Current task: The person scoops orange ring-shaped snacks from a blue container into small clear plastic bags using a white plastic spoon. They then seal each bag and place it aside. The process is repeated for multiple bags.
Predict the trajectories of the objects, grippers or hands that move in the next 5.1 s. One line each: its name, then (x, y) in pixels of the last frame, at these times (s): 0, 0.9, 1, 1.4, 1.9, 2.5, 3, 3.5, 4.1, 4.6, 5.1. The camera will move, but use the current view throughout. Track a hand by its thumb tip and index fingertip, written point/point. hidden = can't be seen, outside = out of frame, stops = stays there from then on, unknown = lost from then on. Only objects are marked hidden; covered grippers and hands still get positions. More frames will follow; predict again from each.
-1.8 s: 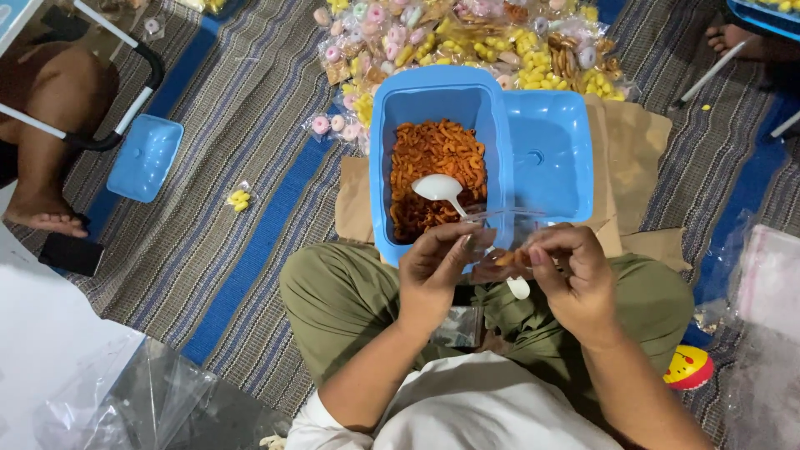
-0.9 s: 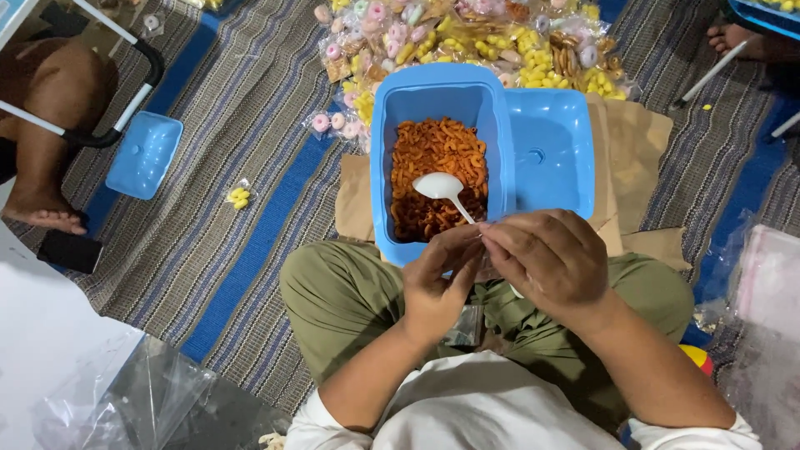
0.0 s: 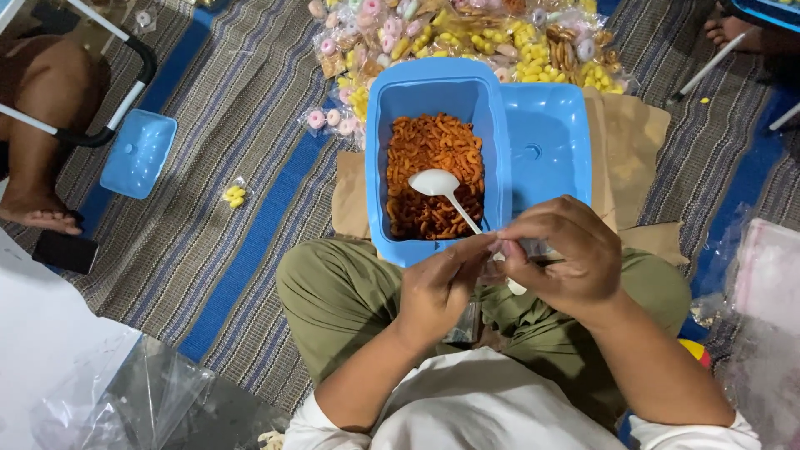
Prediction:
small clear bag of orange snacks: (490, 260) (478, 255) (478, 255) (472, 252) (474, 254) (486, 250) (493, 264) (501, 277) (502, 286) (506, 288) (501, 279)
left hand: (476, 251)/(494, 233) (445, 253)/(446, 233) (445, 254)/(445, 232) (444, 240)/(443, 215) (442, 240)/(442, 214) (472, 260)/(453, 208) (484, 264)/(482, 231) (465, 263)/(475, 242) (458, 267)/(474, 255) (463, 269)/(472, 248) (482, 288)/(477, 251)
right hand: (506, 239)/(500, 236) (607, 238)/(606, 230) (594, 245)/(591, 238) (586, 248)/(590, 239) (591, 237)/(598, 234) (519, 258)/(526, 256) (519, 264)/(526, 260) (530, 262)/(517, 236) (544, 276)/(521, 276) (548, 277)/(528, 282) (531, 269)/(515, 276)

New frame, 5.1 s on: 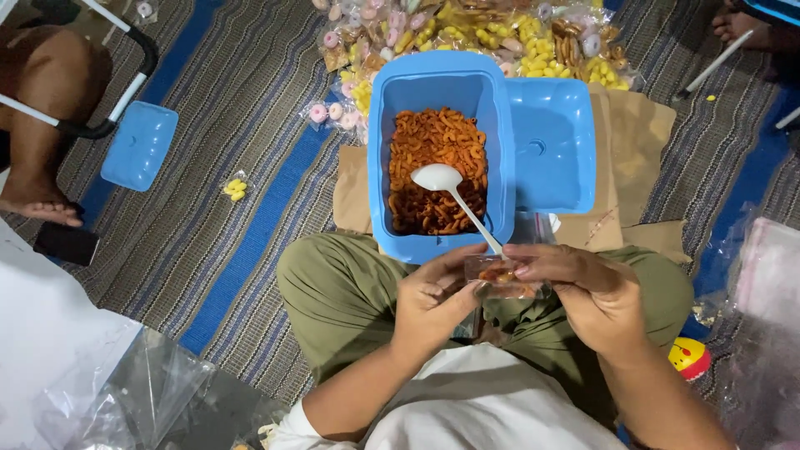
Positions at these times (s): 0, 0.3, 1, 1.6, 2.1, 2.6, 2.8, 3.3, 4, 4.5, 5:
small clear bag of orange snacks: (502, 276) (505, 273) (508, 272) (505, 265) (494, 256) (485, 256) (484, 244) (468, 162) (491, 170) (497, 162) (499, 167)
left hand: (483, 285)/(479, 248) (484, 273)/(485, 257) (487, 274)/(487, 251) (481, 251)/(493, 245) (458, 241)/(474, 231) (498, 268)/(484, 233) (496, 251)/(483, 221) (480, 165)/(464, 132) (493, 154)/(497, 147) (475, 182)/(475, 162) (471, 177)/(474, 158)
right hand: (533, 267)/(516, 274) (535, 264)/(513, 271) (540, 254)/(532, 254) (517, 273)/(522, 253) (524, 257)/(523, 244) (523, 249)/(523, 250) (530, 238)/(523, 229) (489, 165)/(487, 164) (492, 167)/(496, 169) (529, 157)/(525, 168) (529, 164)/(531, 168)

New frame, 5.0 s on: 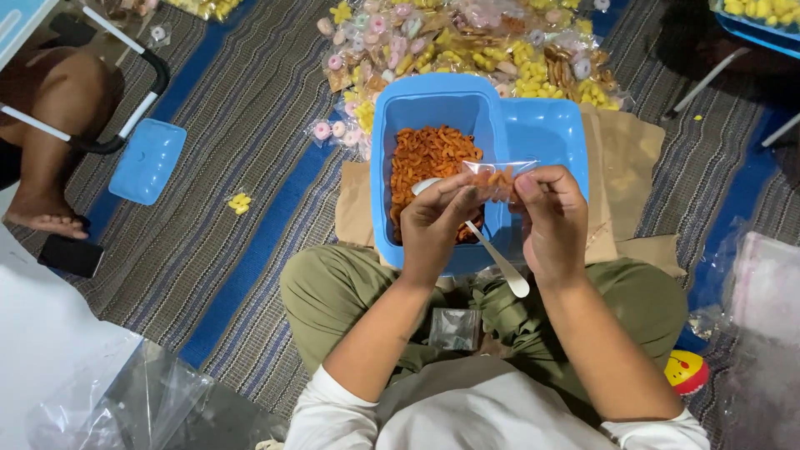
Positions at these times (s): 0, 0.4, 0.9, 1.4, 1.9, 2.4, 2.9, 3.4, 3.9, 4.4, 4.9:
small clear bag of orange snacks: (498, 180) (497, 185) (502, 199) (500, 201) (499, 210) (495, 240) (548, 218) (528, 163) hidden hidden hidden
left hand: (471, 189)/(474, 171) (456, 186)/(466, 177) (471, 196)/(480, 192) (477, 177)/(497, 188) (482, 200)/(499, 200) (467, 227)/(488, 222) (400, 228)/(420, 219) (385, 234)/(406, 227) stops
right hand: (525, 177)/(528, 181) (530, 178)/(523, 190) (537, 173)/(532, 180) (535, 175)/(513, 182) (519, 206)/(517, 196) (516, 233)/(514, 223) (566, 205)/(571, 183) (546, 147)/(541, 137) (533, 87)/(549, 46) (544, 251)/(544, 239) (536, 249)/(538, 245)

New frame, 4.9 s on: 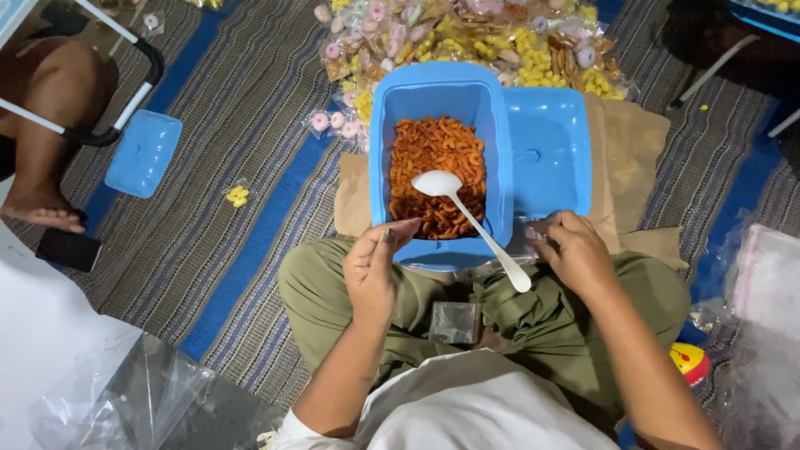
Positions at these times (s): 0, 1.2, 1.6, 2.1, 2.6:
empty small clear plastic bag: (522, 243) (527, 213) (485, 202) (479, 203) (398, 171)
left hand: (388, 231)/(407, 226) (510, 238)/(490, 179) (482, 205)/(475, 185) (484, 212)/(474, 202) (392, 180)/(391, 179)
right hand: (539, 243)/(541, 238) (559, 230)/(550, 207) (549, 233)/(521, 203) (512, 218)/(513, 216) (536, 226)/(522, 210)

